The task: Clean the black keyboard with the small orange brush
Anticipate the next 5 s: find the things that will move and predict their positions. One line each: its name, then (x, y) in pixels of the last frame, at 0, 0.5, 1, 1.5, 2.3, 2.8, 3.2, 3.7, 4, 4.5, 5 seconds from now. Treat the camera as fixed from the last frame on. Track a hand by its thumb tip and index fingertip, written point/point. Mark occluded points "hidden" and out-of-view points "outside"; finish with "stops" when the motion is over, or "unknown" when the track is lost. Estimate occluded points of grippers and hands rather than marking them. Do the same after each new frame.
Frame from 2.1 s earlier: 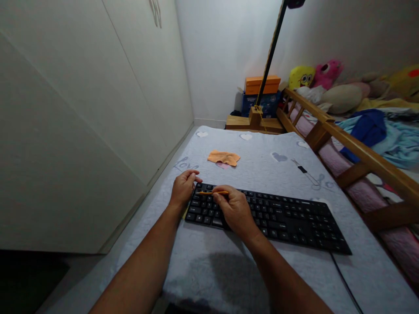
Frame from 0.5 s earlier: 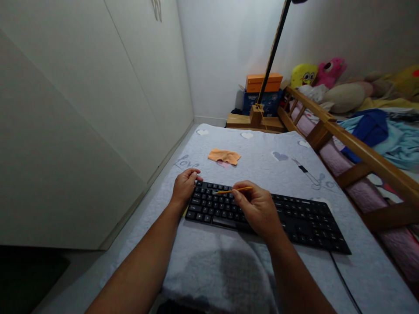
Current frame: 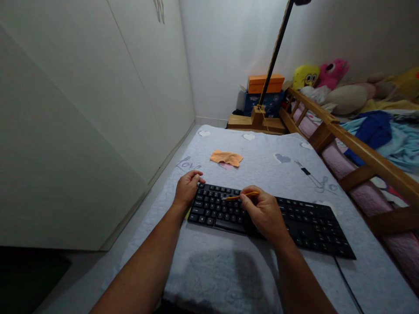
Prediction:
small orange brush: (240, 197) (276, 203) (308, 208) (313, 211) (282, 205) (216, 198) (215, 198) (214, 199) (223, 201) (258, 208) (289, 213)
right hand: (242, 194)/(239, 199) (277, 200)/(273, 205) (307, 205)/(304, 208) (313, 207)/(309, 210) (282, 202)/(279, 207) (216, 197)/(211, 200) (214, 198)/(209, 201) (214, 199)/(209, 204) (224, 202)/(219, 206) (261, 207)/(256, 213) (291, 210)/(285, 215)

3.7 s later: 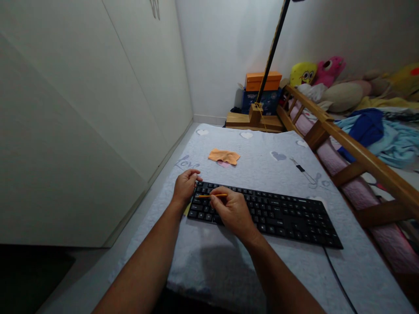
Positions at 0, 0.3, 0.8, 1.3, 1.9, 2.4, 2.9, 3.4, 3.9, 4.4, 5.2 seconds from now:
small orange brush: (212, 196) (221, 198) (254, 204) (283, 208) (298, 212) (306, 215) (267, 215) (294, 219) (285, 220) (299, 221) (283, 222)
right hand: (212, 196)/(207, 201) (222, 198)/(217, 202) (256, 203)/(252, 208) (284, 205)/(279, 210) (299, 209)/(294, 212) (305, 213)/(302, 215) (268, 214)/(265, 217) (295, 217)/(293, 219) (287, 219)/(285, 220) (301, 220)/(298, 221) (286, 221)/(282, 224)

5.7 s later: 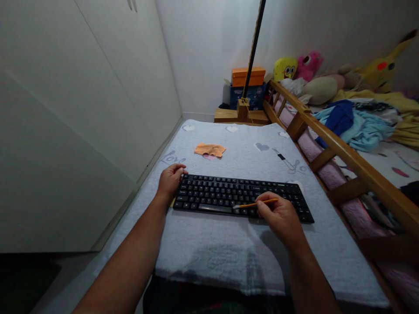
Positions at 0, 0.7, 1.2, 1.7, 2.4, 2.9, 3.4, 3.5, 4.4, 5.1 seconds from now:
small orange brush: (256, 204) (227, 203) (247, 204) (265, 206) (247, 210) (250, 211) (267, 213) (271, 214) (293, 216) (302, 216)
right hand: (257, 202)/(256, 206) (228, 202)/(226, 207) (248, 203)/(247, 208) (267, 205)/(265, 209) (247, 209)/(246, 214) (250, 210)/(249, 215) (268, 211)/(267, 216) (272, 211)/(270, 216) (292, 215)/(289, 219) (304, 214)/(301, 219)

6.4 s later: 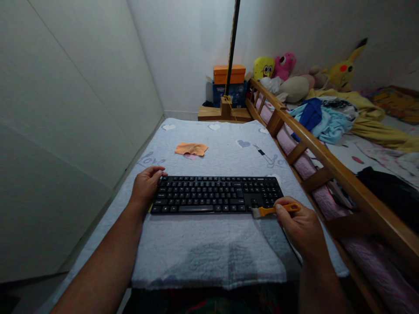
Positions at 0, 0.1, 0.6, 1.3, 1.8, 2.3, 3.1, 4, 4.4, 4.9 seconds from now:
small orange brush: (276, 210) (278, 207) (279, 201) (282, 209) (292, 207) (295, 204) (298, 206) (305, 203) (314, 199) (302, 183)
right hand: (276, 203)/(273, 211) (278, 202)/(274, 208) (281, 197)/(277, 201) (282, 201)/(280, 212) (293, 200)/(290, 211) (294, 202)/(292, 204) (298, 204)/(295, 207) (306, 199)/(300, 203) (317, 193)/(311, 199) (307, 177)/(302, 182)

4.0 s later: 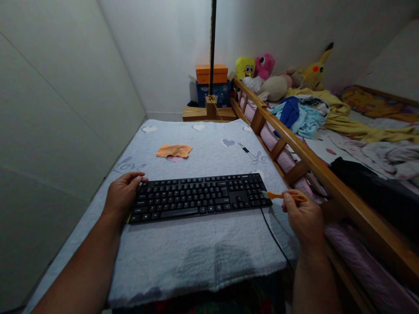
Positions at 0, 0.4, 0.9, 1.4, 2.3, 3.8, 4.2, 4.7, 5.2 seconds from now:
small orange brush: (285, 196) (292, 191) (282, 177) (280, 177) (287, 182) (288, 184) (285, 179) (278, 182) (282, 190)
right hand: (285, 192)/(281, 197) (295, 185)/(290, 192) (286, 171)/(283, 176) (281, 173)/(276, 176) (287, 175)/(281, 182) (289, 177)/(283, 183) (286, 175)/(279, 177) (278, 177)/(272, 182) (281, 183)/(279, 192)

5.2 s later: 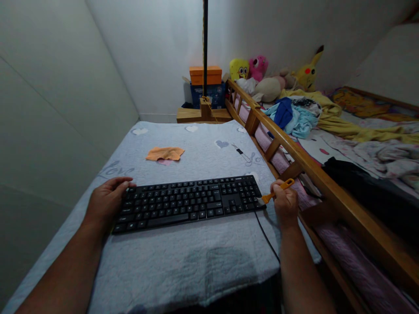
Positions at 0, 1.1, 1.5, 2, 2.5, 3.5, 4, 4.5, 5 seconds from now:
small orange brush: (276, 192) (274, 188) (278, 194) (265, 183) (271, 186) (272, 194) (262, 184) (264, 192) (259, 187)
right hand: (274, 185)/(273, 194) (274, 181)/(270, 191) (277, 185)/(277, 195) (264, 181)/(259, 182) (272, 182)/(265, 186) (270, 186)/(270, 197) (261, 181)/(256, 182) (264, 185)/(260, 195) (258, 183)/(253, 188)

